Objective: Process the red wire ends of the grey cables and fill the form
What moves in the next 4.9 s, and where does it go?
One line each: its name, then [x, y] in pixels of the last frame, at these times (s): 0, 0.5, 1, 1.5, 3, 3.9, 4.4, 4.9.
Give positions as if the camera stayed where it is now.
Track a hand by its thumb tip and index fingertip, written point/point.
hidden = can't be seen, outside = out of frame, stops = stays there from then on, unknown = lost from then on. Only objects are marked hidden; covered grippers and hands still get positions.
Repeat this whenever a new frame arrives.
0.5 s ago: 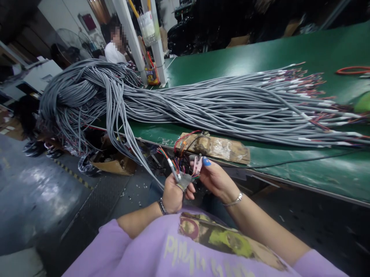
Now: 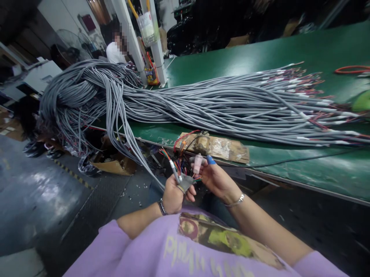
bunch of grey cables with red wire ends: [175, 172] [180, 182] [198, 201] [177, 184] [181, 173] [182, 180] [170, 176] [178, 177]
left hand: [192, 176]/[187, 181] [197, 184]/[190, 190] [216, 215]/[203, 211] [197, 191]/[189, 193] [199, 177]/[192, 182] [197, 190]/[191, 195] [185, 176]/[182, 180] [195, 185]/[188, 191]
right hand: [205, 155]/[195, 162] [199, 182]/[198, 185] [203, 198]/[206, 199] [206, 169]/[202, 177] [199, 156]/[191, 162] [190, 180]/[193, 184] [191, 179]/[194, 184] [186, 180]/[189, 183]

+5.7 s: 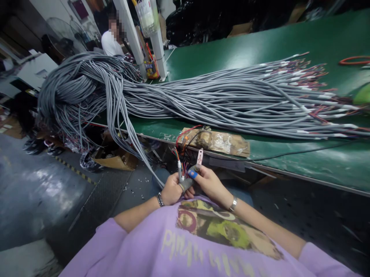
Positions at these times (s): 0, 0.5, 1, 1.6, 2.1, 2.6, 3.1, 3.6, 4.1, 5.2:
left hand: [196, 178]/[189, 182] [188, 173]/[185, 177] [191, 174]/[185, 178] [196, 175]/[191, 180] [201, 172]/[194, 176] [200, 173]/[193, 176] [198, 170]/[191, 174] [199, 171]/[192, 175] [195, 173]/[190, 178] [192, 172]/[187, 175]
right hand: [187, 169]/[191, 175] [190, 168]/[191, 174] [183, 172]/[188, 176] [202, 155]/[197, 164] [201, 149]/[192, 157] [204, 148]/[192, 155] [203, 151]/[196, 160] [198, 150]/[194, 155] [201, 150]/[194, 156] [201, 147]/[193, 154]

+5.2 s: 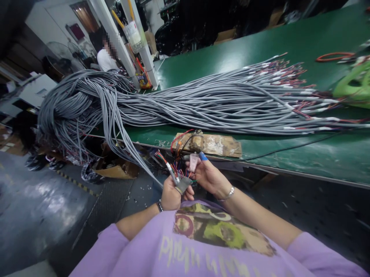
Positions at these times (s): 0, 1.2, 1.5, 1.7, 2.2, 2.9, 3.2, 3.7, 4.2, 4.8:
left hand: [188, 176]/[185, 180] [191, 173]/[188, 180] [189, 177]/[186, 182] [191, 181]/[187, 186] [193, 179]/[189, 185] [191, 178]/[188, 182] [189, 175]/[187, 182] [196, 174]/[194, 179] [196, 176]/[194, 180] [193, 173]/[190, 178]
right hand: [196, 151]/[189, 159] [196, 155]/[191, 159] [202, 160]/[193, 168] [193, 176]/[194, 179] [194, 173]/[193, 177] [187, 173]/[189, 176] [191, 172]/[194, 177] [197, 154]/[190, 162] [198, 153]/[190, 161] [198, 156]/[191, 161]

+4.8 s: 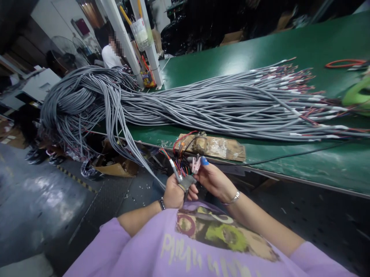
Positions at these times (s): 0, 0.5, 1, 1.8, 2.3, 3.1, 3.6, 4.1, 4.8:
bunch of grey cables with red wire ends: [176, 172] [177, 173] [177, 175] [180, 179] [186, 183] [180, 179] [178, 177] [183, 181] [179, 179]
left hand: [195, 175]/[191, 179] [195, 177]/[191, 181] [192, 181]/[194, 184] [195, 185]/[192, 188] [200, 190]/[191, 193] [192, 182]/[190, 189] [191, 179]/[189, 183] [197, 187]/[191, 194] [193, 182]/[189, 190]
right hand: [200, 157]/[193, 162] [202, 156]/[194, 162] [202, 170]/[197, 174] [191, 183]/[195, 182] [190, 183]/[195, 184] [188, 178]/[192, 181] [191, 176]/[194, 180] [189, 178]/[193, 182] [189, 179]/[192, 183]

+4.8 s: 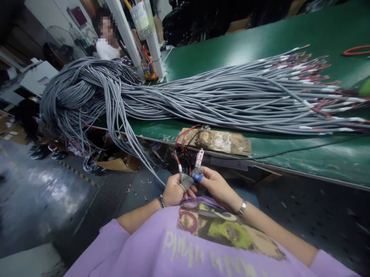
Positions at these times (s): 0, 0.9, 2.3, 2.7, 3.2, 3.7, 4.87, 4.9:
bunch of grey cables with red wire ends: [181, 173] [179, 172] [185, 166] [187, 167] stops
right hand: [192, 174]/[194, 177] [192, 172]/[196, 176] [204, 151]/[202, 162] [198, 148]/[195, 155] [201, 150]/[194, 156] stops

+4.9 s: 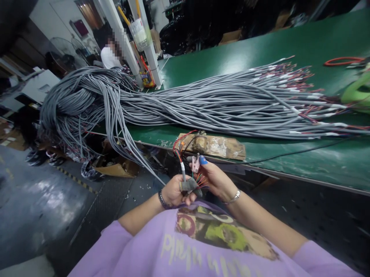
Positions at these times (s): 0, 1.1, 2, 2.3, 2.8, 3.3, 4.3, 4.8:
left hand: [195, 183]/[196, 189] [195, 180]/[196, 188] [195, 183]/[195, 189] [196, 180]/[195, 186] [195, 184]/[194, 190] [194, 180]/[193, 185] stops

